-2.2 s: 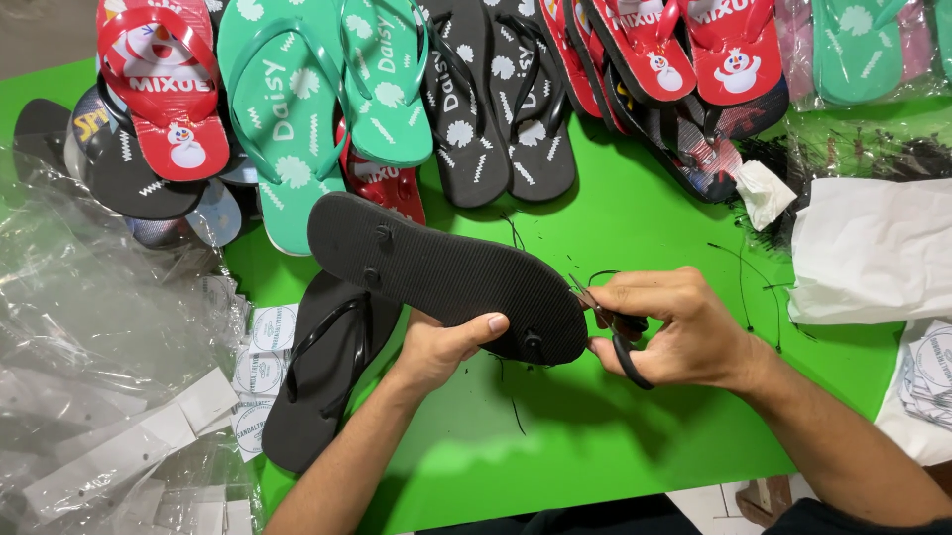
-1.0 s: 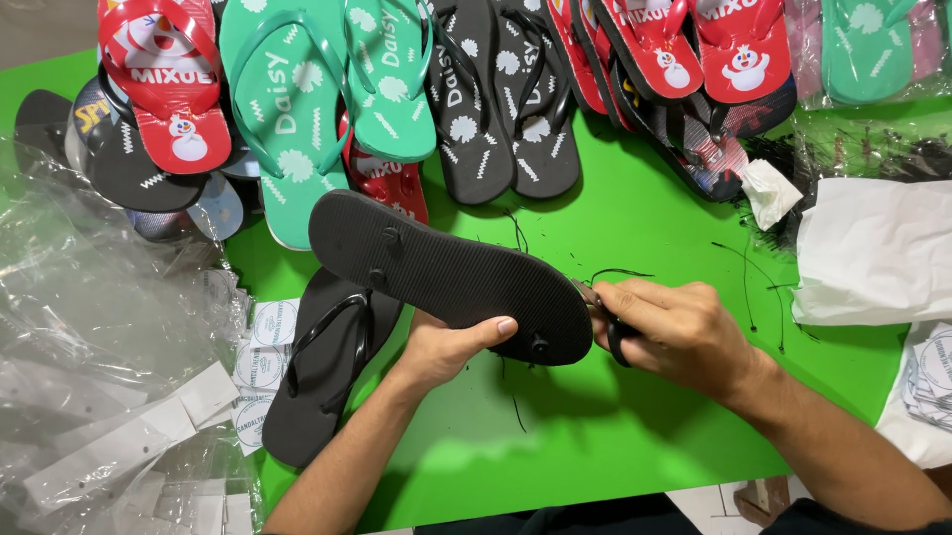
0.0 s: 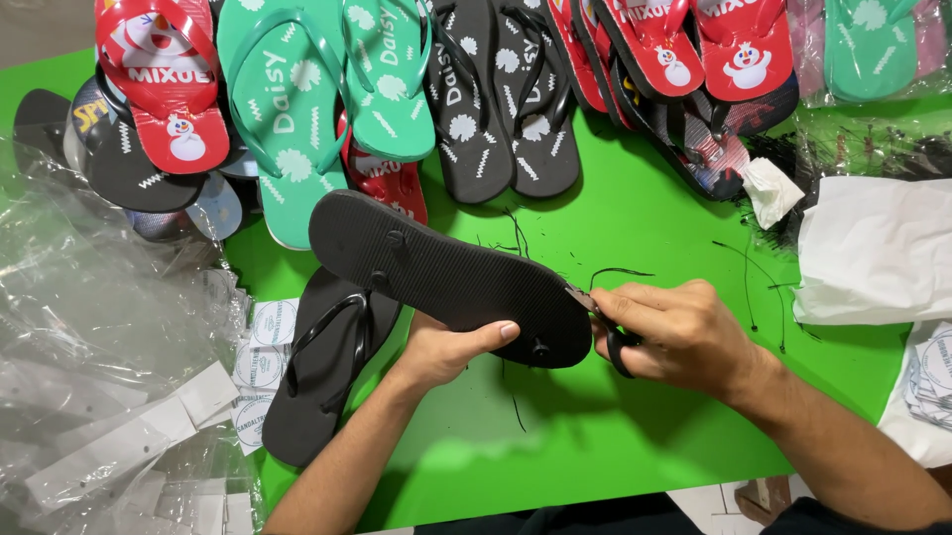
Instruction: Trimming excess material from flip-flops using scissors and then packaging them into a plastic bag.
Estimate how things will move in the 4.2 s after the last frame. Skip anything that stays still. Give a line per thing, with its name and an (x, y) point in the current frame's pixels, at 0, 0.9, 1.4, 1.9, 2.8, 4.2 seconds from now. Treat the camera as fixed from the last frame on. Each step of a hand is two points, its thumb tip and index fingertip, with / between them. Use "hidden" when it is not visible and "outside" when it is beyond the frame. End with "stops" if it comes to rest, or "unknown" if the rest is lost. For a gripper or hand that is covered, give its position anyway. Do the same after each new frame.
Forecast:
plain black flip-flop: (449, 278) (452, 275) (453, 272) (442, 266) (437, 251) (467, 277)
black-handled scissors: (604, 318) (608, 314) (609, 310) (625, 294) (613, 287) (620, 323)
left hand: (503, 328)/(503, 287) (507, 324)/(502, 276) (502, 321)/(497, 272) (499, 301)/(486, 306) (489, 297)/(484, 276) (536, 363)/(506, 333)
right hand: (603, 323)/(582, 300) (604, 319)/(591, 304) (599, 317)/(586, 305) (603, 300)/(600, 287) (588, 290)/(600, 277) (585, 330)/(598, 318)

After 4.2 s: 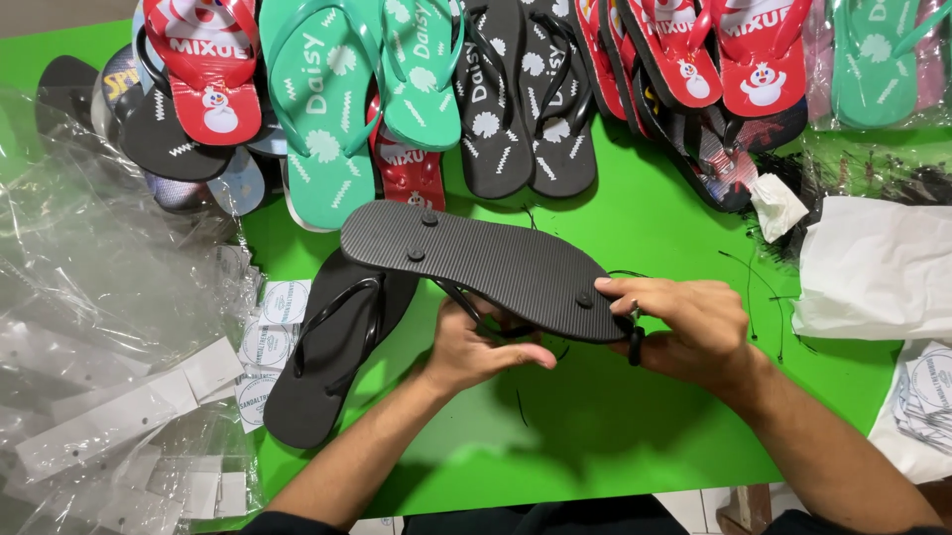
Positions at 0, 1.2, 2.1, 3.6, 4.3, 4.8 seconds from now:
plain black flip-flop: (488, 267) (537, 277) (545, 312) (552, 303) (560, 307) (560, 309)
black-handled scissors: (635, 320) (690, 250) (692, 243) (632, 297) (650, 293) (666, 286)
left hand: (550, 356)/(522, 325) (553, 340)/(492, 268) (568, 379)/(495, 317) (593, 375)/(507, 306) (595, 382)/(515, 306) (594, 383)/(512, 303)
right hand: (601, 325)/(615, 313) (654, 260)/(652, 245) (661, 250)/(660, 230) (604, 323)/(634, 287) (623, 323)/(651, 284) (637, 314)/(667, 282)

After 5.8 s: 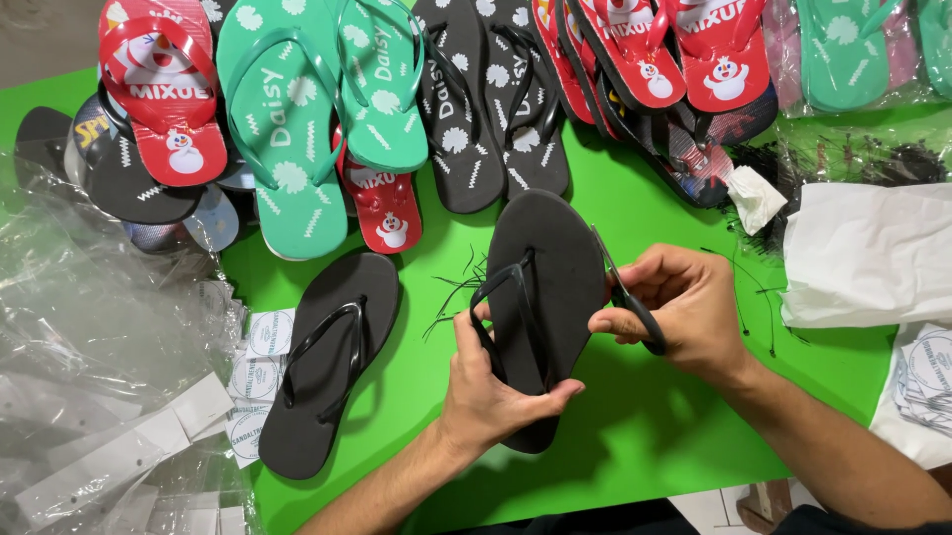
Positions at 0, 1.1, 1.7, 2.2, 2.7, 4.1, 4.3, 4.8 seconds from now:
plain black flip-flop: (538, 315) (505, 294) (499, 296) (501, 302) (478, 294) stops
black-handled scissors: (620, 291) (575, 319) (584, 305) (588, 298) (566, 346) (567, 343) (568, 332) (567, 327)
left hand: (577, 389)/(492, 319) (542, 349)/(481, 303) (519, 326)/(478, 302) (528, 331)/(487, 304) (498, 319)/(460, 298) (496, 316)/(457, 297) stops
right hand: (599, 328)/(624, 291) (559, 348)/(575, 311) (563, 332)/(576, 295) (562, 328)/(584, 291) (545, 384)/(551, 331) (547, 376)/(557, 331) (550, 367)/(564, 325) (551, 361)/(564, 322)

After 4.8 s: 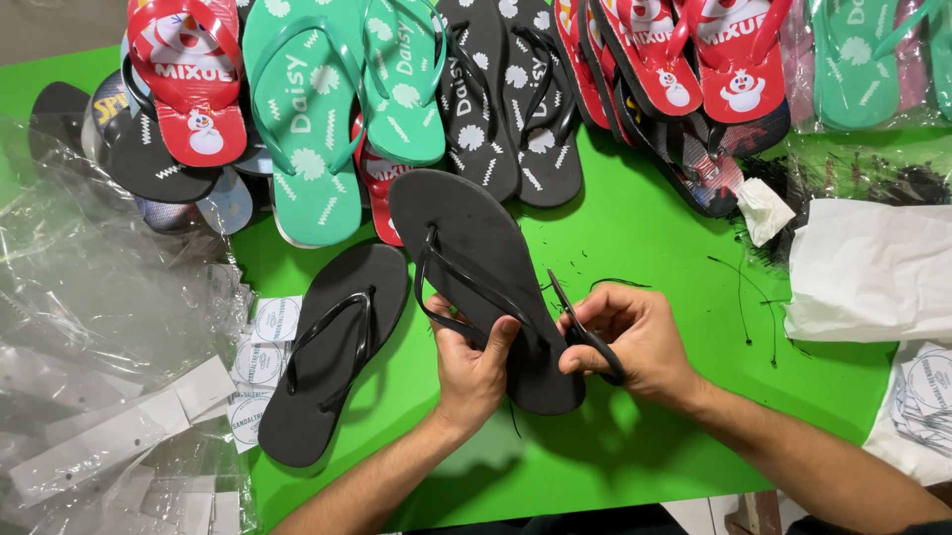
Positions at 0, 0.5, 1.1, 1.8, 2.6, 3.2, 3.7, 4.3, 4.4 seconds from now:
plain black flip-flop: (488, 288) (487, 290) (485, 292) (486, 291) (438, 272) (420, 265) stops
black-handled scissors: (577, 327) (575, 335) (575, 337) (575, 351) (575, 374) (569, 361) (560, 352) (569, 348) (560, 355)
left hand: (506, 309)/(466, 289) (505, 314)/(468, 293) (505, 314)/(470, 297) (508, 321)/(466, 301) (442, 294)/(428, 277) (446, 287)/(411, 276) (454, 295)/(402, 279) (441, 290)/(405, 280) (441, 291)/(407, 279)
right hand: (560, 360)/(574, 322) (557, 368)/(570, 329) (556, 371)/(568, 331) (549, 383)/(559, 339) (557, 429)/(558, 366) (542, 403)/(564, 349) (537, 378)/(562, 347) (543, 379)/(568, 345) (535, 388)/(561, 348)

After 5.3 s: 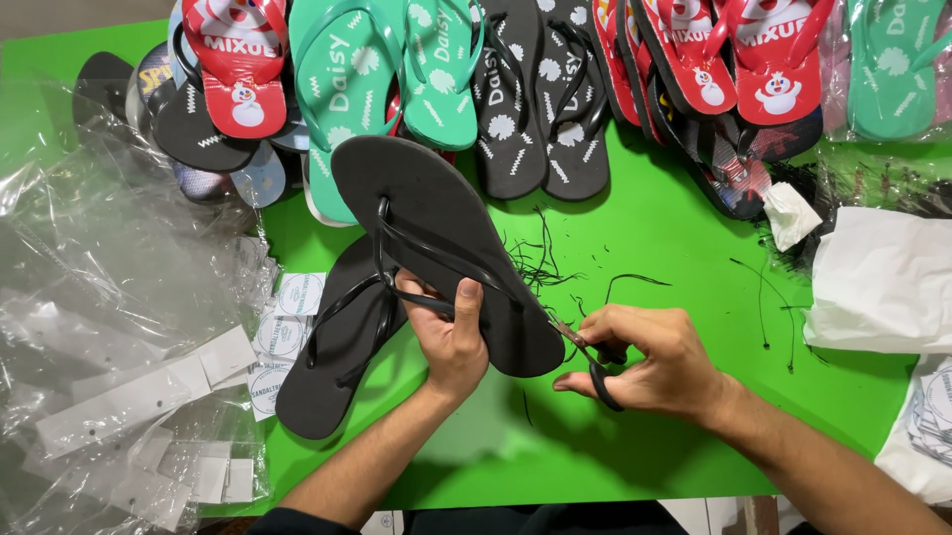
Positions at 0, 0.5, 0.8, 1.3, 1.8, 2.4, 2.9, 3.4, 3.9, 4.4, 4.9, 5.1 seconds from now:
plain black flip-flop: (446, 256) (452, 254) (449, 254) (476, 256) (481, 253) (513, 266) (556, 307) (583, 342) (554, 350) (552, 374) (559, 365) (557, 358)
plain black flip-flop: (348, 331) (348, 331) (348, 331) (348, 331) (348, 331) (348, 331) (348, 331) (348, 331) (361, 328) (462, 384) (467, 363) (461, 358)
black-handled scissors: (588, 351) (599, 339) (589, 347) (632, 289) (655, 265) (659, 265) (644, 298) (648, 281) (652, 263) stops
left hand: (466, 273)/(440, 268) (472, 275)/(444, 269) (472, 274)/(441, 266) (496, 282)/(463, 262) (468, 286)/(456, 273) (482, 290)/(477, 273) (534, 332)/(519, 324) (547, 390)/(537, 331) (350, 325)/(344, 307) (439, 348)/(438, 331) (441, 336)/(421, 311) (437, 327)/(422, 309)
right hand: (561, 372)/(585, 342) (572, 368)/(595, 336) (563, 371)/(587, 342) (606, 313)/(632, 279) (625, 294)/(664, 278) (637, 293)/(667, 273) (634, 281)/(639, 273) (648, 265)/(647, 250) (609, 296)/(596, 267) (598, 307)/(582, 271) (600, 301)/(596, 270) (601, 300)/(597, 268)

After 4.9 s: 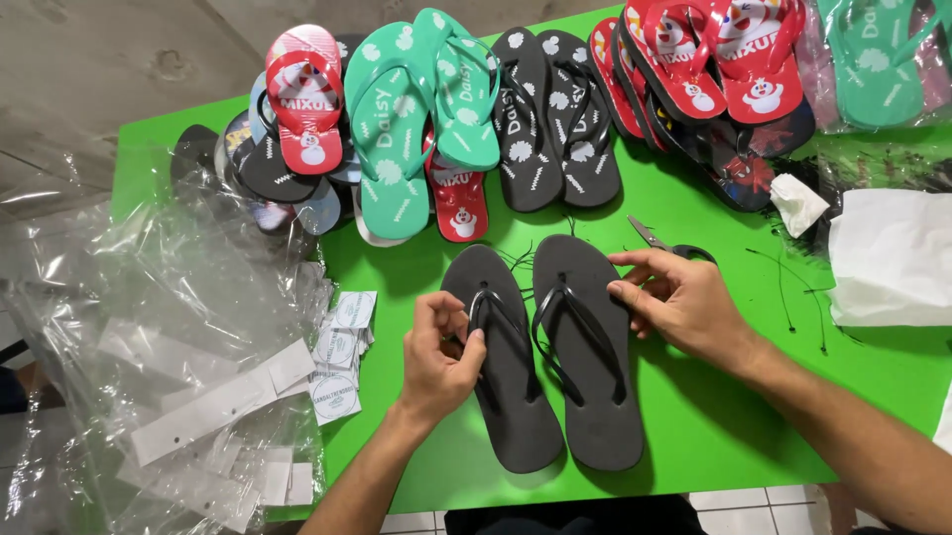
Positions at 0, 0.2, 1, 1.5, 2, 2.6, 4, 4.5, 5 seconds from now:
thin black tag string: (803, 279) (803, 279) (803, 279) (804, 284) (804, 288) (771, 294) (539, 341) stops
left hand: (477, 332)/(459, 309) (473, 324)/(459, 309) (491, 339)/(479, 318) (479, 336)/(473, 319) (484, 335)/(474, 316) (472, 337)/(463, 316) (525, 342)/(517, 330) (503, 324)/(499, 326) (514, 345)/(511, 350)
right hand: (619, 288)/(614, 262) (621, 287)/(614, 260) (637, 273)/(630, 265) (708, 230)/(703, 214) (786, 262)/(785, 254) (742, 254)/(759, 258) (552, 331)/(556, 336) (567, 319)/(564, 319) (557, 322)/(565, 309)

